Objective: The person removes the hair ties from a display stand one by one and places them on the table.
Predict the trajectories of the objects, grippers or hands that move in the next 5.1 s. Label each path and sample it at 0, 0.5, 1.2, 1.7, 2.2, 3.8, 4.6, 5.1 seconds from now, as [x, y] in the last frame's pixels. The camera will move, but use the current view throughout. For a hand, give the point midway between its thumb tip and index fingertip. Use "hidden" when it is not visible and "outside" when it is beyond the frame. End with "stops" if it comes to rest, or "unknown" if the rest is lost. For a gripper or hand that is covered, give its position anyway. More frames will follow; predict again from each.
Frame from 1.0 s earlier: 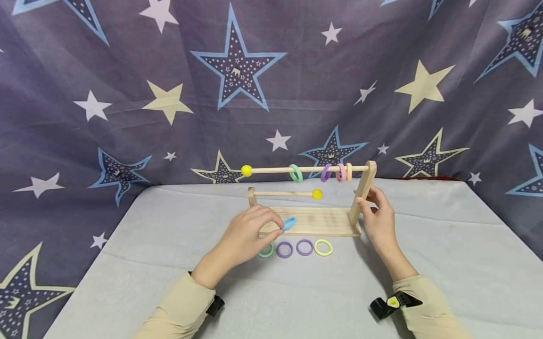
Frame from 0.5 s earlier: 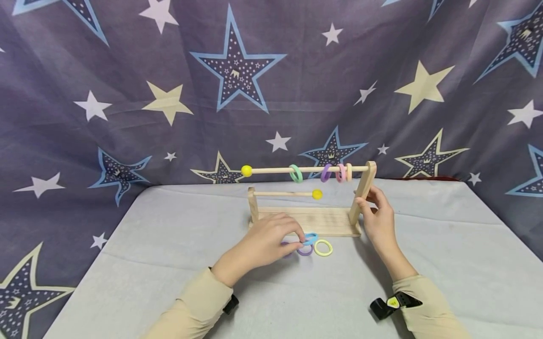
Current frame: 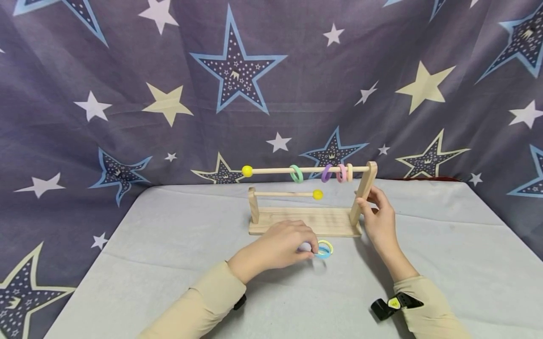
blue hair tie: [322, 254] [326, 263] stops
green hair tie: [296, 173] [296, 173] [296, 173] [296, 173] [296, 173] [297, 174] [292, 173] [284, 173]
left hand: [309, 254] [314, 259] [318, 265] [317, 255] [311, 226] [295, 181] [289, 181] [278, 181]

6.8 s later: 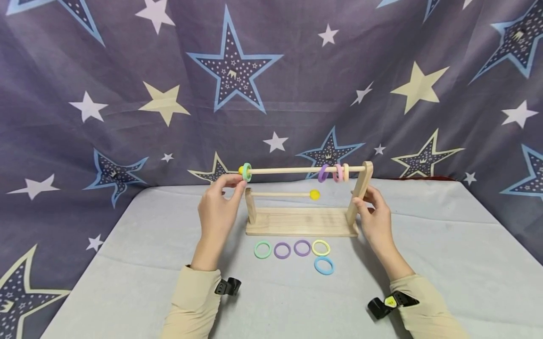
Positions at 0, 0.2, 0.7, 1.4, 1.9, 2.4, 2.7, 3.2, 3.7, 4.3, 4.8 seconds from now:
green hair tie: [247, 172] [245, 172] [244, 171] [241, 172] [244, 172] [239, 172] [236, 172] [233, 173] [238, 181] [252, 189] [263, 199]
left hand: [239, 179] [236, 178] [234, 178] [228, 177] [231, 177] [225, 176] [222, 176] [220, 180] [232, 192] [247, 200] [259, 206]

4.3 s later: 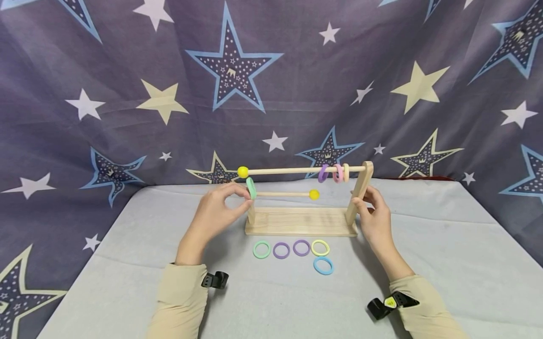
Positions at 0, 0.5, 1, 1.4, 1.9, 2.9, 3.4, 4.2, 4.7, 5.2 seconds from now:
green hair tie: [251, 188] [262, 199] [276, 204] [288, 211] [296, 219] [301, 232] [302, 247] [306, 259] [305, 262] [304, 265]
left hand: [246, 200] [258, 206] [270, 213] [279, 219] [286, 227] [291, 239] [292, 251] [293, 262] [293, 264] [295, 256]

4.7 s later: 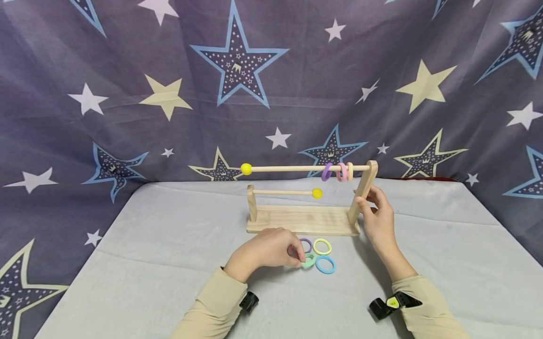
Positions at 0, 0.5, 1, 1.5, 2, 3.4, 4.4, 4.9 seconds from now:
purple hair tie: [327, 171] [327, 171] [327, 171] [327, 171] [327, 171] [327, 171] [327, 171] [316, 170]
left hand: [296, 263] [298, 254] [305, 239] [305, 224] [305, 212] [319, 179] [319, 178] [308, 179]

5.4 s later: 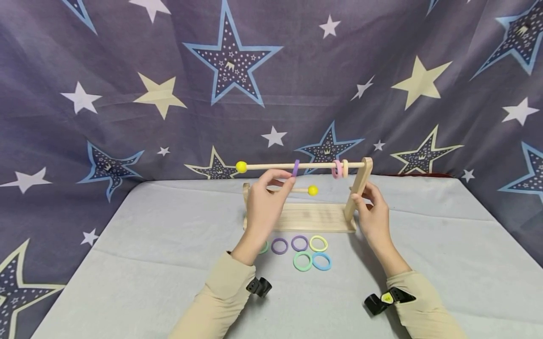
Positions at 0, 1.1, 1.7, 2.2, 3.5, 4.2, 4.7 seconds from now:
purple hair tie: [296, 169] [264, 169] [249, 168] [239, 167] [245, 182] [273, 214] [282, 231]
left hand: [288, 176] [258, 176] [242, 174] [233, 173] [236, 189] [262, 219] [269, 234]

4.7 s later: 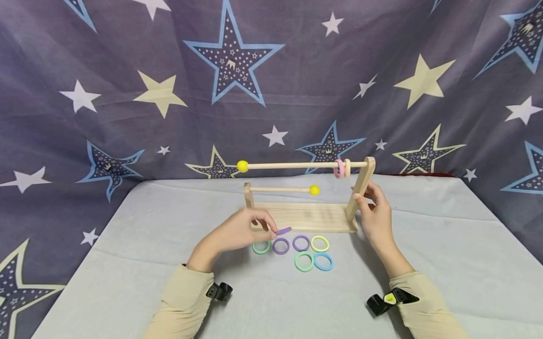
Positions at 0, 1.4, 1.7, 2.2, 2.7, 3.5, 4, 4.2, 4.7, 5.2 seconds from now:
purple hair tie: [283, 231] [285, 256] [285, 256] [284, 262] stops
left hand: [271, 234] [272, 259] [271, 259] [274, 263] [280, 254] [287, 237] [290, 223] [290, 218] [294, 208] [303, 195]

